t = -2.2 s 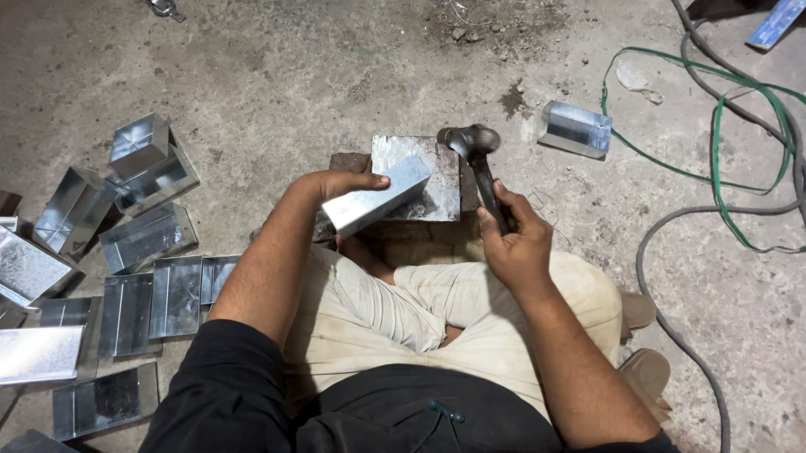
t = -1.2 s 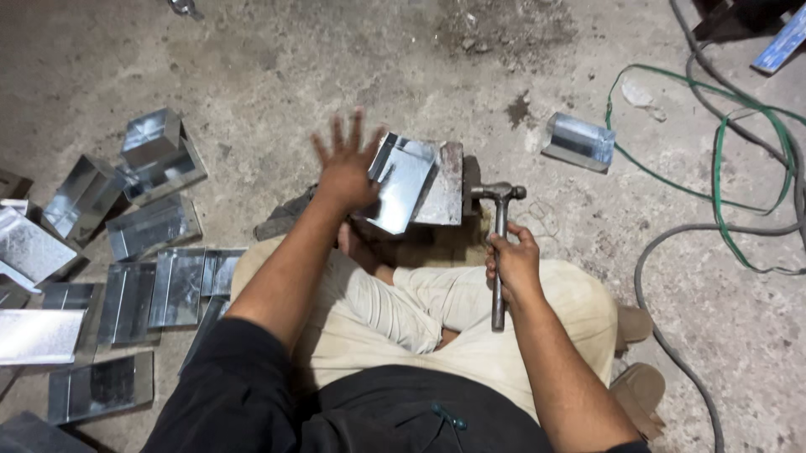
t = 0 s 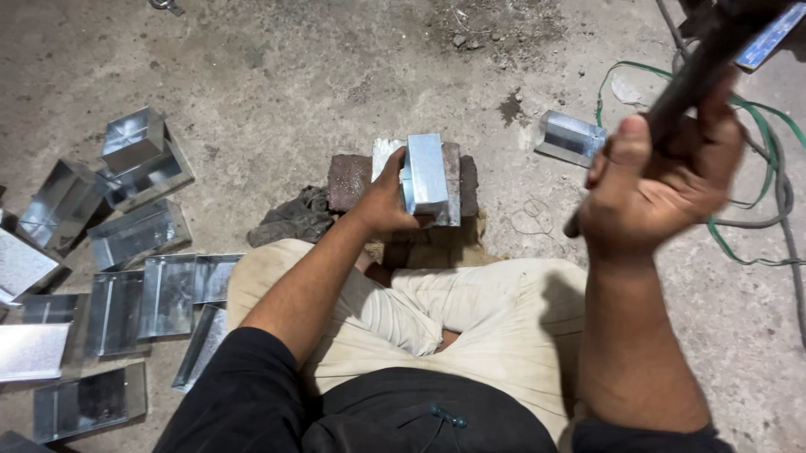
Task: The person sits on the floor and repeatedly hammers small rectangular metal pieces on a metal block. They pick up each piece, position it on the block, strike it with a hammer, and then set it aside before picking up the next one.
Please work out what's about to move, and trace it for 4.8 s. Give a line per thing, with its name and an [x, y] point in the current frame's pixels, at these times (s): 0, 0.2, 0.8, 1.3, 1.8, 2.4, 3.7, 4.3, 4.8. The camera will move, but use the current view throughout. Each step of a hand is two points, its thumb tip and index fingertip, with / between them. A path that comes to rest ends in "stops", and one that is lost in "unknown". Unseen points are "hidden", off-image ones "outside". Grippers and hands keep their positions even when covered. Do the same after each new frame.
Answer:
ball-peen hammer: [686, 82] [484, 137] [482, 142] [497, 191] [480, 210] [474, 226] [462, 203] [463, 199] [461, 213]
rectangular sheet-metal tray: [424, 175] [433, 175] [434, 170] [406, 186] [397, 189] [376, 193] hidden [647, 201] [647, 201]
rectangular sheet-metal tray: [219, 277] [219, 277] [219, 277] [219, 277] [219, 277] hidden [223, 275] [225, 263] [266, 168]
left hand: [428, 224]/[408, 145] [433, 226]/[416, 145] [427, 222]/[414, 142] [414, 228]/[405, 153] [399, 201]/[400, 151] [380, 233]/[385, 163] [252, 300]/[242, 285] [250, 283]/[255, 276] [270, 182]/[276, 166]
right hand: [617, 121]/[644, 106] [498, 171]/[493, 134] [498, 167]/[499, 129] [495, 218]/[504, 190] [487, 238]/[488, 212] [469, 235]/[477, 221] [455, 228]/[472, 187] [452, 206]/[472, 173] [454, 213]/[456, 199]

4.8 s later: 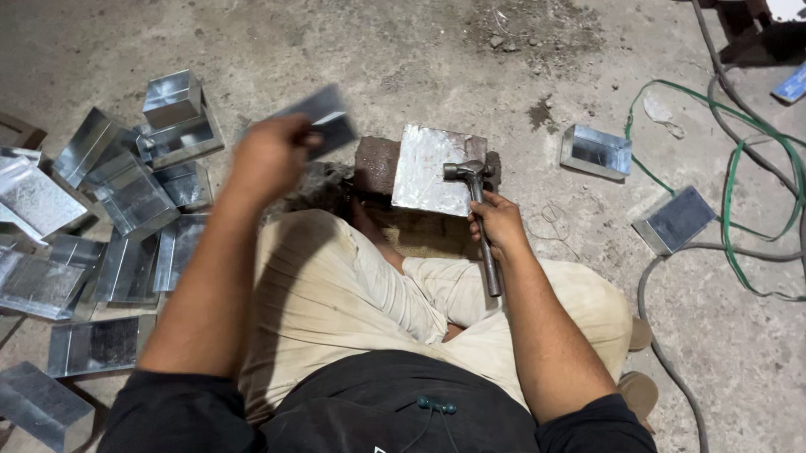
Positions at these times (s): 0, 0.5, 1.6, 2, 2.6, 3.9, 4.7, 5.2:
ball-peen hammer: [479, 205] [503, 177] [481, 197] [499, 181] [514, 138] [508, 208] [599, 131] [511, 162]
rectangular sheet-metal tray: [309, 123] [407, 162] [414, 147] [416, 156] [405, 142] [413, 173] [415, 151] [410, 156]
left hand: [302, 146]/[309, 132] [421, 198]/[425, 142] [414, 194]/[420, 125] [412, 142]/[426, 128] [411, 147]/[424, 137] [424, 168]/[447, 136] [409, 151]/[418, 144] [407, 149]/[417, 144]
right hand: [472, 204]/[475, 192] [497, 199]/[514, 166] [484, 212]/[488, 183] [493, 205]/[504, 175] [505, 160]/[511, 138] [498, 216]/[509, 197] [567, 165]/[590, 150] [501, 184]/[514, 163]

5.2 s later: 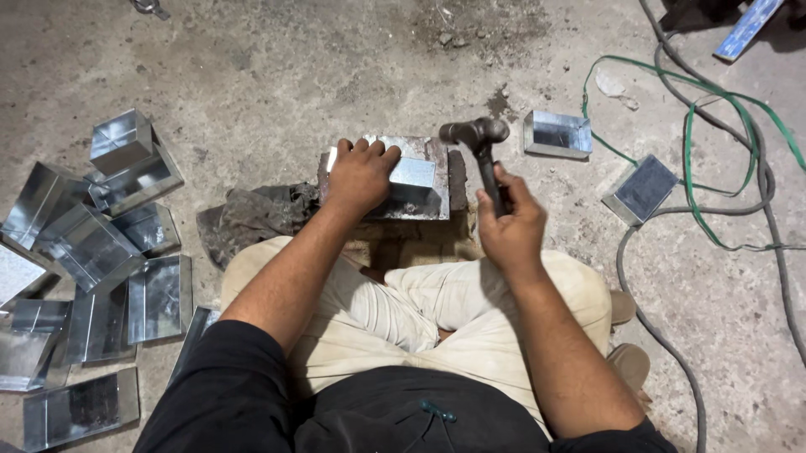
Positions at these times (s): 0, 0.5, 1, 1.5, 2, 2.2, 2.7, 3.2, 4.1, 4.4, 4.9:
ball-peen hammer: [487, 170] [578, 106] [463, 124] [492, 158] [484, 185] [490, 186] [448, 203] [513, 168] [464, 202] [469, 223] [475, 214]
rectangular sheet-metal tray: [384, 179] [421, 173] [430, 167] [382, 177] [376, 176] [371, 171] [372, 174] [365, 187] [372, 183] [378, 184] [383, 189]
left hand: [380, 167]/[389, 161] [390, 178]/[393, 144] [398, 167]/[400, 143] [381, 168]/[393, 158] [377, 162]/[379, 152] [401, 193]/[381, 133] [379, 210]/[385, 136] [380, 183]/[354, 138] [390, 209]/[363, 142] [404, 211]/[382, 147] [368, 197]/[371, 143]
right hand: [480, 192]/[490, 170] [552, 136]/[580, 108] [465, 154]/[469, 116] [486, 180]/[496, 159] [480, 203]/[488, 175] [487, 205]/[496, 175] [453, 222]/[453, 195] [502, 189]/[518, 164] [461, 220]/[469, 194] [462, 224]/[468, 207] [466, 222]/[476, 200]

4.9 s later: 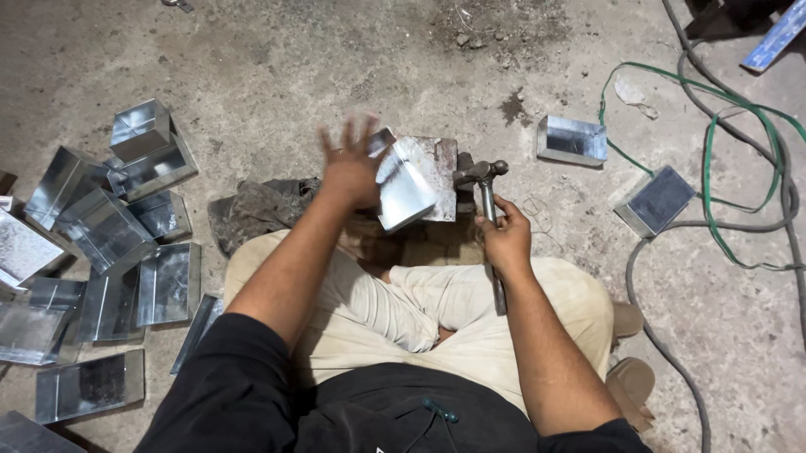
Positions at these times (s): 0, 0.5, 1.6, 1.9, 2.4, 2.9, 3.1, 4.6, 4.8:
ball-peen hammer: [489, 210] [487, 209] [465, 204] [459, 185] [458, 185] [452, 201] [452, 201] [445, 201] [456, 193]
rectangular sheet-metal tray: [397, 182] [383, 175] [562, 137] stops
rectangular sheet-metal tray: [198, 331] [198, 331] [198, 331] [198, 331] [194, 332] [211, 329] [213, 314] [369, 166] [370, 164]
left hand: [382, 189]/[386, 135] [399, 211]/[382, 139] [347, 174]/[328, 126] [210, 292]/[184, 291] [260, 304]/[207, 277] [242, 304]/[196, 286] [242, 295]/[183, 290] [387, 206]/[379, 140] [390, 207]/[379, 140]
right hand: [478, 218]/[490, 196] [477, 218]/[489, 196] [459, 217]/[477, 190] [457, 197]/[474, 180] [456, 197]/[473, 178] [448, 209]/[463, 191] [449, 209]/[464, 192] [451, 224]/[449, 195] [456, 224]/[457, 195]

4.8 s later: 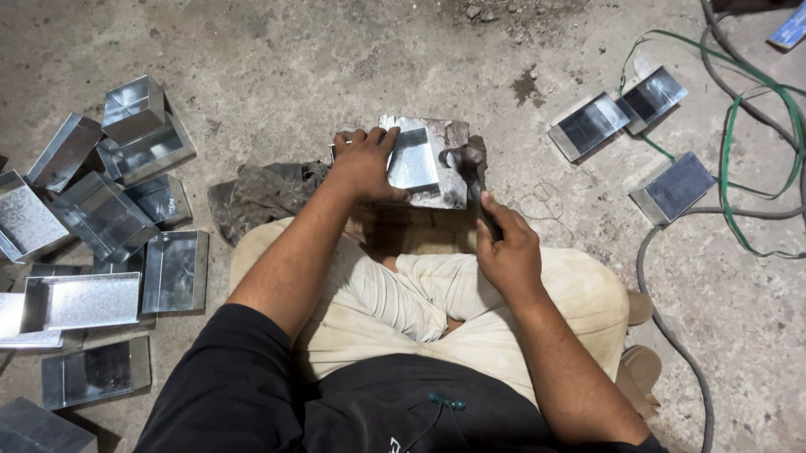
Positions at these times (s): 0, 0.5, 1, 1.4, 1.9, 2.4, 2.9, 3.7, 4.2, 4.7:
ball-peen hammer: [480, 193] [509, 190] [752, 149] [466, 114] [600, 139] [490, 173] [511, 180] [510, 189] [563, 180] [476, 182]
rectangular sheet-metal tray: [390, 162] [397, 153] [435, 169] [436, 158] [397, 159] [396, 154] [410, 157] [426, 140] [383, 177] [373, 181]
left hand: [404, 203]/[392, 131] [405, 148]/[418, 135] [412, 158]/[413, 131] [411, 154]/[416, 124] [405, 155]/[415, 147] [403, 155]/[416, 142] [414, 194]/[413, 114] [427, 185]/[405, 100] [397, 166]/[384, 124] [386, 170]/[366, 134]
right hand: [479, 225]/[481, 195] [509, 219]/[518, 187] [691, 174]/[746, 155] [482, 162]/[481, 112] [560, 182]/[591, 169] [492, 204]/[498, 168] [505, 208]/[517, 177] [511, 232]/[521, 199] [554, 220]/[579, 183] [480, 218]/[487, 183]

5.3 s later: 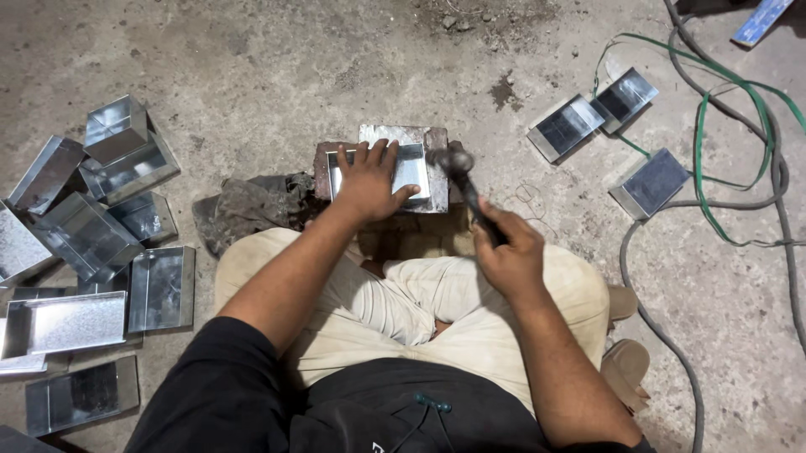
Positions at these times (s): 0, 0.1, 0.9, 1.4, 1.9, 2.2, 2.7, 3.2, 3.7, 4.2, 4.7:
ball-peen hammer: [471, 198] [463, 211] [487, 205] [489, 204] [627, 155] [495, 178] [493, 191] [459, 205] [487, 196] [457, 186] [488, 188]
rectangular sheet-metal tray: [379, 174] [381, 174] [385, 175] [403, 165] [384, 173] [384, 177] [386, 166] [385, 168] [382, 182] [361, 190] [378, 178]
left hand: [416, 189]/[393, 138] [415, 181]/[394, 140] [397, 175]/[355, 135] [387, 150]/[404, 132] [383, 162]/[392, 154] [383, 169]/[392, 159] [394, 160]/[386, 130] [388, 206]/[390, 134] [391, 197]/[371, 127] [375, 181]/[350, 154] [390, 185]/[359, 120]
right hand: [474, 226]/[479, 196] [471, 237]/[470, 207] [487, 231]/[494, 204] [487, 233]/[495, 202] [580, 192]/[611, 186] [493, 212]/[504, 181] [491, 222]/[503, 191] [470, 225]/[472, 199] [486, 221]/[498, 189] [462, 213]/[464, 187] [485, 217]/[493, 185]

